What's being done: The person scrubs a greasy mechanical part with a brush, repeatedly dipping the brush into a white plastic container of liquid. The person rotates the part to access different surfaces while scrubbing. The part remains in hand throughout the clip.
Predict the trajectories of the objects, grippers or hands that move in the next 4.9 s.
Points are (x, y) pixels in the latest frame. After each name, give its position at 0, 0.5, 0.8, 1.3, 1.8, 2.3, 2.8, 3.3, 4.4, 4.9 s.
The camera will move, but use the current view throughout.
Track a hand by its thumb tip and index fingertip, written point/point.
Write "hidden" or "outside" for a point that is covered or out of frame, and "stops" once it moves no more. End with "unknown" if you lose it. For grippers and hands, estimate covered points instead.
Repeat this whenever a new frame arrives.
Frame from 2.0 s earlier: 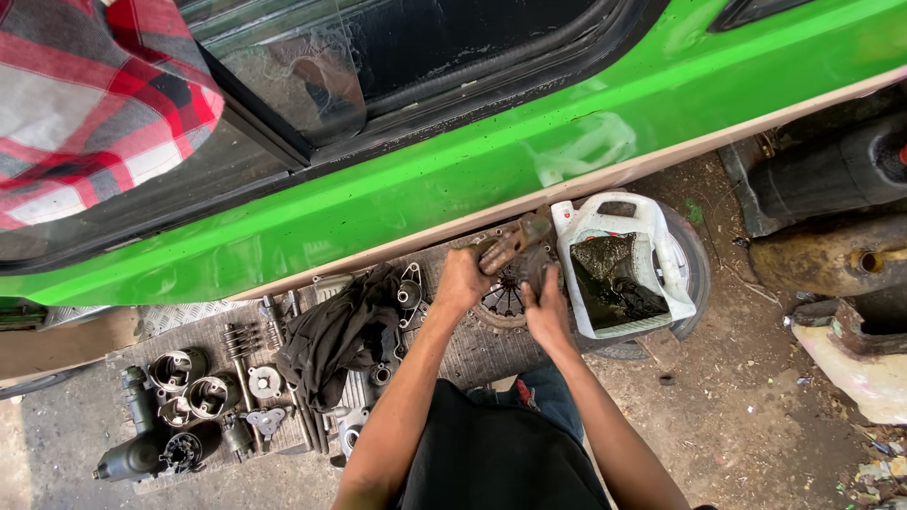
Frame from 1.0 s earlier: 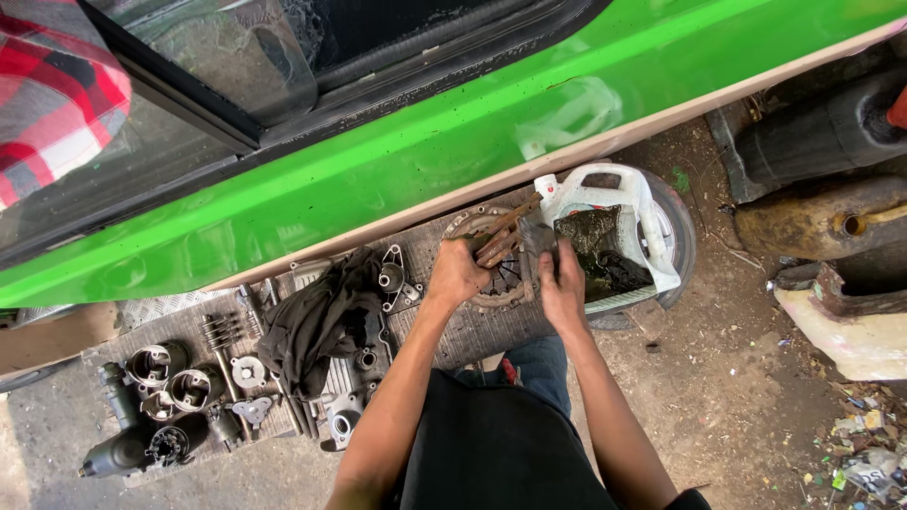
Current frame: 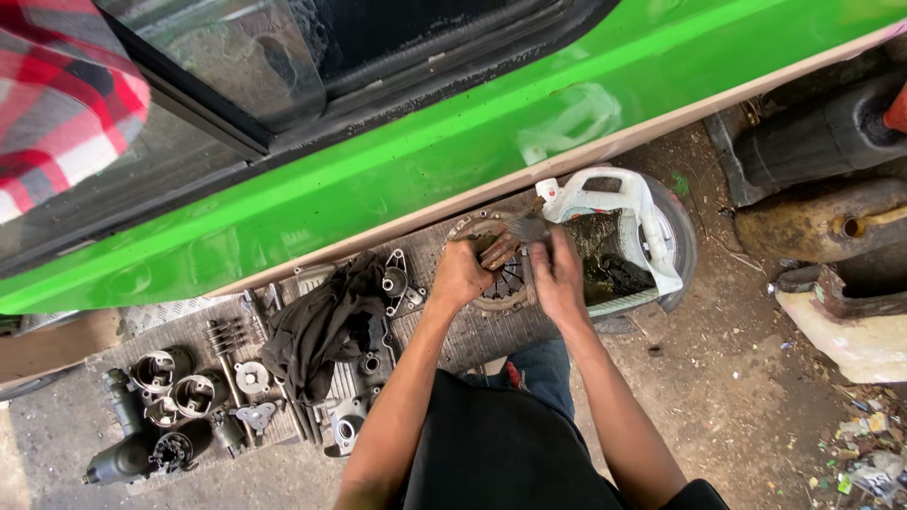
wire brush: (530, 237) (526, 251) (537, 229) (527, 245) (527, 226) (522, 234) (525, 226) (534, 238) (553, 222) (547, 201)
left hand: (497, 259)/(502, 221) (488, 259)/(482, 233) (491, 258)/(489, 229) (486, 259)/(482, 237) (487, 256)/(492, 223) (494, 264)/(488, 238) (495, 263)/(491, 228) (492, 266)/(490, 231) (477, 269)/(468, 250) (469, 272)/(468, 259)
right hand: (544, 247)/(543, 240) (532, 249)/(544, 233) (541, 246)/(548, 236) (532, 242)/(533, 232) (530, 238)/(531, 232) (526, 242)/(543, 223) (530, 242)/(533, 230) (542, 245)/(549, 233) (521, 242)/(561, 210) (529, 234)/(552, 202)

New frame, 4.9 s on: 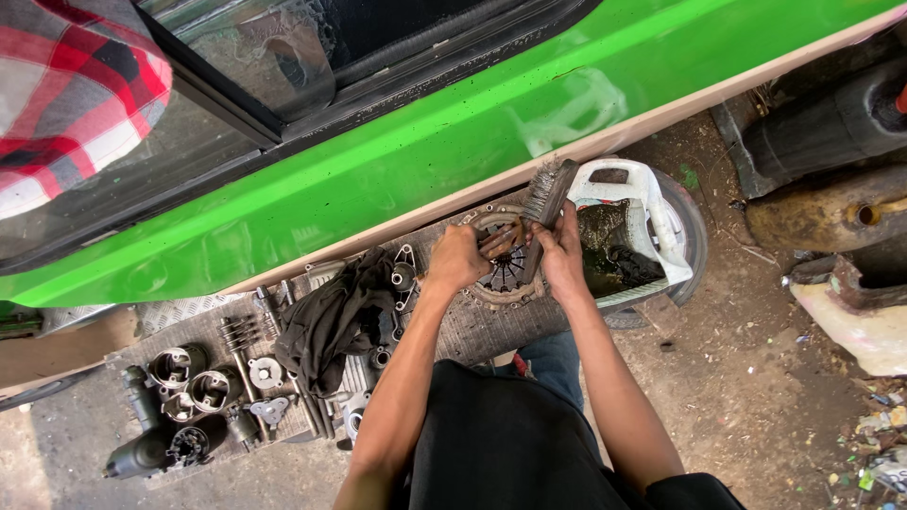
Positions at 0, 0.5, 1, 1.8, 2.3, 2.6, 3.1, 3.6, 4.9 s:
rusty metal bracket: (500, 239) (468, 237) (455, 251) (459, 234) (439, 235) (448, 226) (464, 226) (476, 230) (480, 233)
wire brush: (550, 197) (527, 210) (490, 190) (533, 229) (498, 235) (512, 212) (516, 219) (512, 206) (519, 223)
left hand: (476, 268)/(475, 255) (458, 262)/(448, 249) (456, 278)/(433, 228) (452, 269)/(436, 260) (432, 261)/(413, 261) (440, 253)/(419, 261) (462, 259)/(444, 258) (472, 266)/(456, 258) (466, 267)/(456, 255)
right hand: (534, 229)/(555, 199) (511, 232)/(535, 196) (482, 220)/(491, 194) (534, 241)/(538, 228) (500, 240)/(515, 225) (513, 219)/(528, 207) (522, 223)/(533, 214) (519, 213)/(525, 201) (519, 228)/(536, 216)

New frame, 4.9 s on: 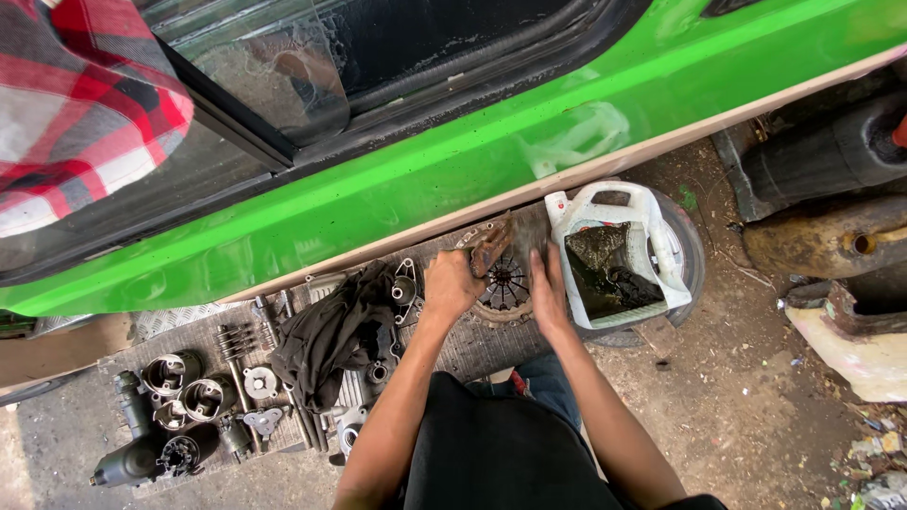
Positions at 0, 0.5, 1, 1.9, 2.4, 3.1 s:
wire brush: (530, 238) (522, 220) (519, 253) (523, 236) (526, 235) (531, 224)

